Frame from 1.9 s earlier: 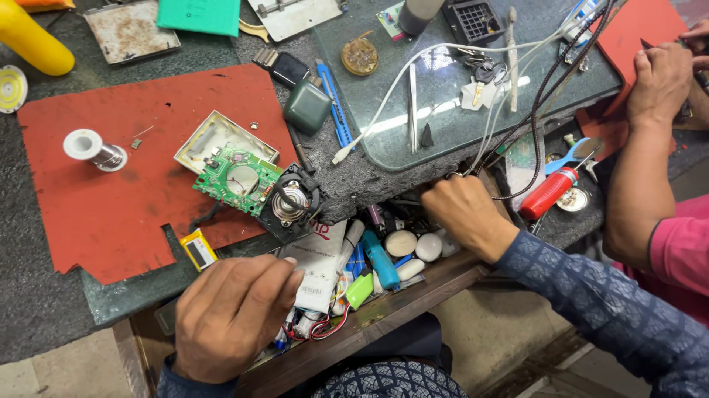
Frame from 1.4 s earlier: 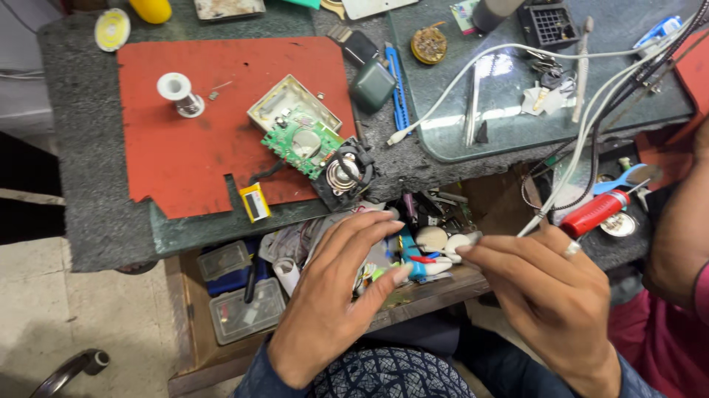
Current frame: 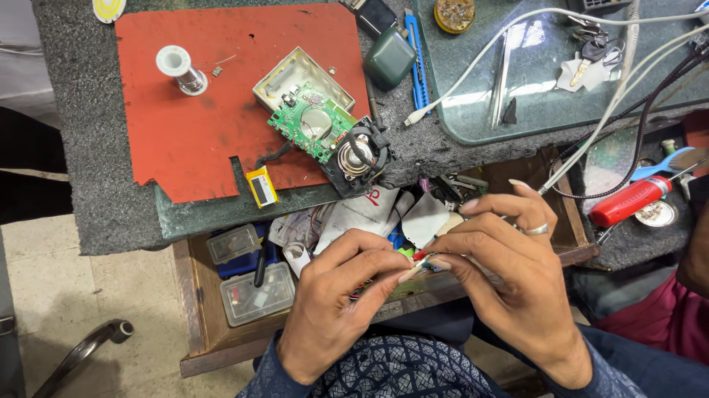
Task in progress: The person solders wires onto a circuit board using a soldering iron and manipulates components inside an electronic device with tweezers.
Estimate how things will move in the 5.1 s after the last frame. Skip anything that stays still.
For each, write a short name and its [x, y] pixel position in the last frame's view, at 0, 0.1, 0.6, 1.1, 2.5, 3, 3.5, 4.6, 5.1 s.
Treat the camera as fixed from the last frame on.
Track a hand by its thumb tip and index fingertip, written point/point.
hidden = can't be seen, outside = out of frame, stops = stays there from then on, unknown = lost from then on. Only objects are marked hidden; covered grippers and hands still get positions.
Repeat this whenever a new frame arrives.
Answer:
white test lead with red and blue clips: [571, 164] [566, 163] [549, 165] [527, 160] hidden [487, 109] stops
left hand: [399, 279]/[406, 264] [395, 279]/[401, 262] [393, 284]/[396, 264] [378, 256]/[374, 246] [271, 191]/[253, 170] [265, 152]/[247, 135] [273, 154]/[258, 138] [274, 151]/[260, 139] [272, 147]/[261, 143]
right hand: [437, 259]/[433, 249] [439, 260]/[433, 250] [432, 261]/[423, 247] [430, 295]/[428, 261] unknown

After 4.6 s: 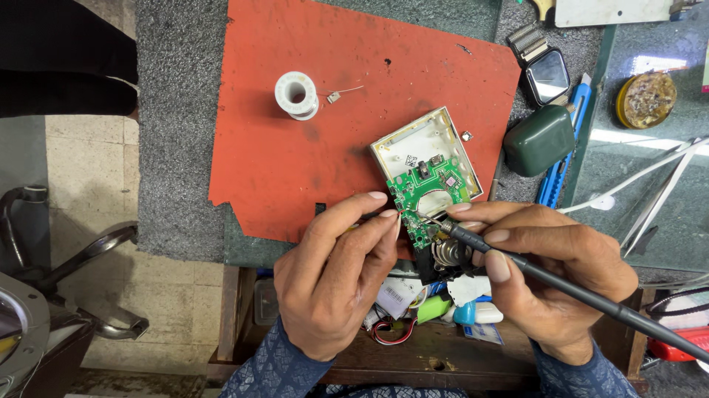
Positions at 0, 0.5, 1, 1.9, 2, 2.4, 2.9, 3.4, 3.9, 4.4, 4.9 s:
black soldering iron: [559, 284] [558, 288] [555, 296] [564, 293] [563, 292] [565, 292] [585, 325] [538, 336] [493, 332] [514, 325] [521, 312]
small silver battery with amber tape: hidden hidden hidden [358, 229] [358, 230] [363, 231] [357, 309] [378, 298] [386, 303] [408, 301] [409, 303]
left hand: [391, 223]/[384, 212] [391, 219]/[384, 219] [391, 221]/[382, 222] [390, 229]/[378, 230] [390, 232]/[379, 230] [386, 236]/[377, 236] [407, 283]/[356, 219] [373, 346]/[374, 207] outside/[362, 209] [422, 332]/[415, 264] [421, 315]/[418, 295]
right hand: [493, 246]/[508, 237] [486, 247]/[502, 237] [478, 251]/[498, 241] [506, 250]/[521, 237] [505, 246]/[521, 234] [505, 244]/[522, 230] [532, 288]/[530, 276] [426, 344]/[490, 330] [392, 322]/[446, 302] [441, 298]/[477, 303] [446, 291]/[485, 295]

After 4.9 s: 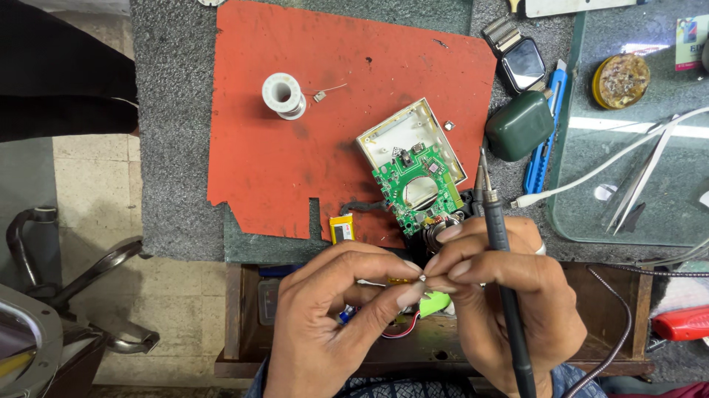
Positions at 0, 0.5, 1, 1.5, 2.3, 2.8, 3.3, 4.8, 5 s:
green circuit board: [418, 189] [418, 189] [434, 182] stops
black soldering iron: [506, 282] [538, 269] [542, 272] [555, 290] [546, 289] [543, 287] [536, 293] [547, 292] [547, 291]
small silver battery with amber tape: [400, 282] [363, 235] [372, 214] [377, 214] [374, 216] [375, 217] [374, 217] [376, 220] hidden
left hand: [413, 293]/[409, 275] [386, 242]/[378, 226] [389, 212]/[383, 198] [391, 212]/[385, 197] [391, 211]/[383, 198] [391, 213]/[382, 197] [391, 212]/[380, 198] [392, 213]/[382, 199] [393, 211]/[384, 203]
right hand: [435, 267]/[471, 268] [498, 244]/[499, 222] [507, 230]/[513, 193] [474, 241]/[493, 217] [456, 237]/[477, 223] [455, 235]/[475, 224] [448, 240]/[470, 229] [466, 241]/[485, 227] [464, 241]/[483, 228]

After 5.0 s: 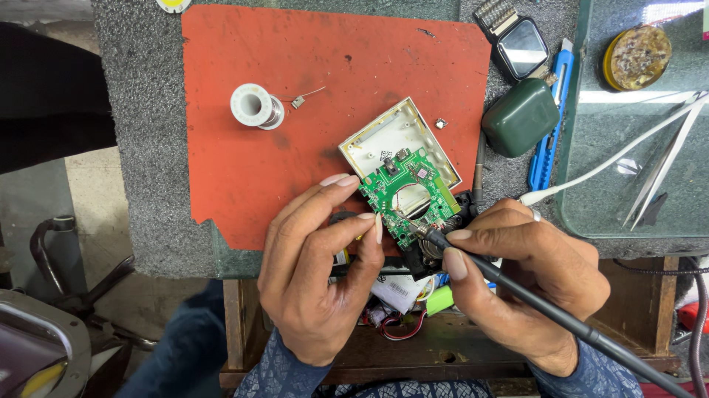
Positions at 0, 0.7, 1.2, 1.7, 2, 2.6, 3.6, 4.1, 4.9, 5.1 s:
black soldering iron: [543, 306] [542, 303] [538, 305] [535, 308] [545, 307] [544, 294] [529, 287] [531, 296] [533, 304] [531, 297]
right hand: [452, 250]/[472, 236] [446, 247]/[466, 234] [441, 249]/[463, 238] [439, 253]/[459, 241] [453, 252]/[476, 238] [474, 238]/[499, 222] [463, 238]/[482, 210] [466, 248]/[467, 223] [451, 256]/[460, 236] [448, 250]/[459, 233]

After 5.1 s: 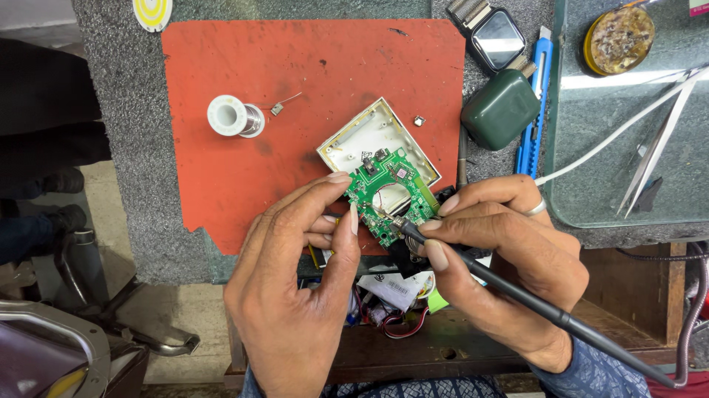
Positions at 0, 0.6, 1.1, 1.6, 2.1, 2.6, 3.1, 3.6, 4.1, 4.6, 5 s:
green circuit board: [390, 195] [390, 199] [391, 199] [391, 199] [390, 198] [390, 197] [388, 200] [403, 202] stops
black soldering iron: [512, 292] [516, 288] [518, 288] [521, 289] [519, 287] [521, 287] [530, 289] outside outside hidden hidden
white USB charging cable: [616, 134] [616, 134] [616, 134] [616, 134] [616, 134] [616, 134] [616, 134] [616, 134] [616, 134] [616, 134] outside
left hand: [350, 219]/[332, 182] [351, 223]/[334, 182] [351, 223]/[334, 182] [352, 223]/[335, 183] [347, 222]/[333, 180] [347, 221]/[333, 180] [345, 223]/[329, 180] [317, 234]/[312, 213] [301, 252]/[286, 232] [371, 325]/[354, 301] [432, 347]/[419, 320]
right hand: [428, 247]/[438, 229] [430, 239]/[443, 233] [431, 236]/[440, 231] [436, 238]/[438, 227] [434, 238]/[438, 226] [443, 238]/[447, 224] [468, 233]/[474, 224] outside outside outside [591, 203]/[602, 171]

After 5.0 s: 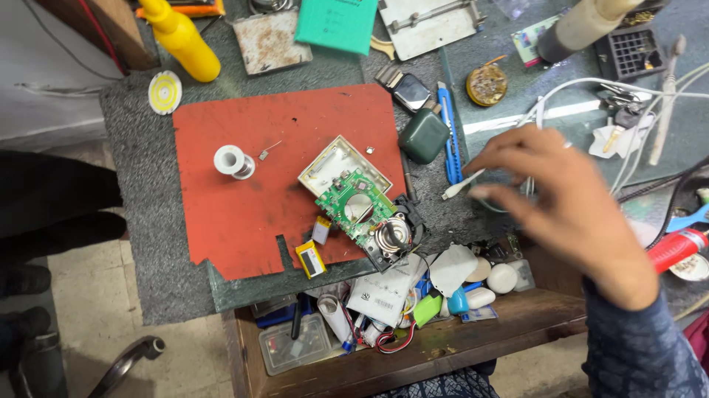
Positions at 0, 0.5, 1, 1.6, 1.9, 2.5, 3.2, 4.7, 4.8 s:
green circuit board: [357, 206] [343, 211] [352, 219] [356, 224] [360, 225] [361, 227] [362, 227] [350, 228] [351, 226]
white USB charging cable: [534, 108] [527, 136] [345, 175] [353, 179] [357, 182] [357, 185] [360, 184] [418, 97] [520, 95]
left hand: [403, 312]/[383, 273] [361, 258]/[305, 193] [352, 264]/[326, 191] [353, 271]/[336, 194] [355, 272]/[337, 195] [358, 271]/[339, 197] [361, 274]/[342, 194] [363, 284]/[331, 192] [360, 292]/[326, 202]
right hand: [491, 190]/[489, 166] [401, 177]/[385, 163] [361, 166]/[347, 167] [374, 167]/[353, 170] [369, 167]/[354, 176] [371, 171]/[356, 179] [373, 171]/[355, 180] [415, 140]/[409, 112] [407, 183]/[405, 127]

